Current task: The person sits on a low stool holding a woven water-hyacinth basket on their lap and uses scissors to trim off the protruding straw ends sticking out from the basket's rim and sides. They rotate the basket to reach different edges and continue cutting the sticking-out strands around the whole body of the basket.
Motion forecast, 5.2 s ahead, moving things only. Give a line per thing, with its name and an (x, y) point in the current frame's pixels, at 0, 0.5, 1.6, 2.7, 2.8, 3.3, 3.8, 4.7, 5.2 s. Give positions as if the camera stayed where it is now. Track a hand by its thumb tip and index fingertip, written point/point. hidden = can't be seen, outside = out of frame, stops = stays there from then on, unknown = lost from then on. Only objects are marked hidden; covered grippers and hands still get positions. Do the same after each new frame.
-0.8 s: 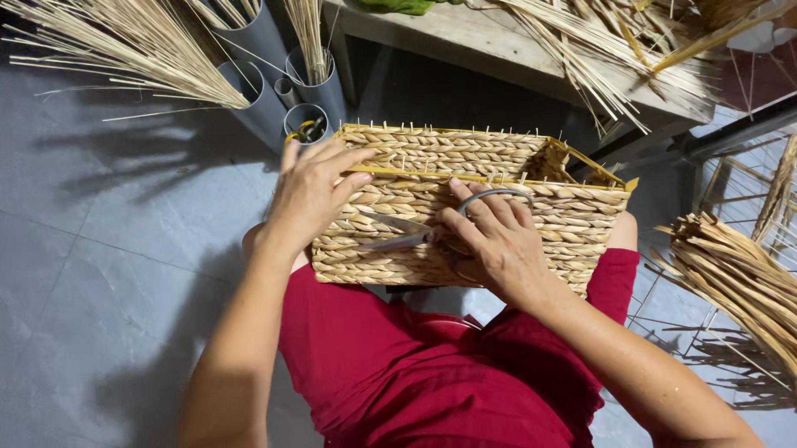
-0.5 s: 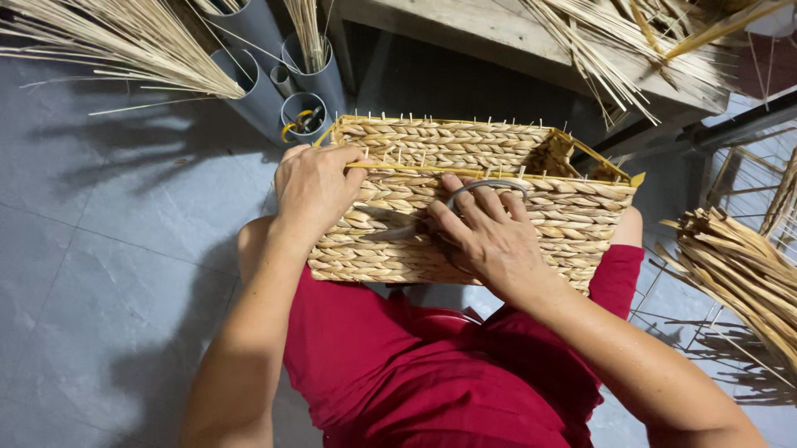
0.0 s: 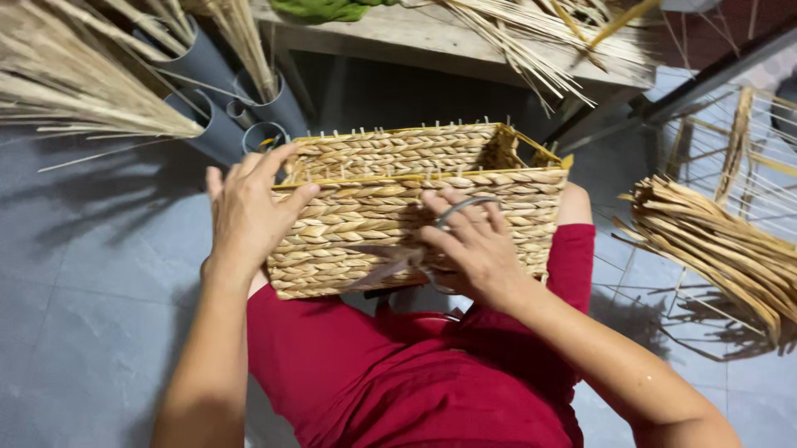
woven water-hyacinth basket: (415, 209) (405, 207) (403, 207) (406, 211) (413, 205) (448, 196) (433, 192) (427, 192) (418, 205)
metal scissors with grey handles: (421, 254) (464, 243) (508, 239) (604, 272) (600, 277) (569, 309) (558, 296) (570, 292) (566, 274)
left hand: (316, 191)/(298, 152) (438, 185)/(423, 185) (440, 184)/(430, 181) (532, 187)/(518, 182) (523, 174)/(513, 171) (436, 104)/(432, 107) (434, 104)/(431, 105) (444, 102)/(440, 108) (538, 154)/(530, 150)
right hand: (439, 251)/(426, 225) (474, 249)/(469, 214) (521, 255)/(515, 212) (580, 286)/(597, 263) (578, 292)/(594, 268) (541, 332)/(578, 287) (528, 323)/(561, 275) (538, 315)/(568, 268) (543, 299)/(560, 251)

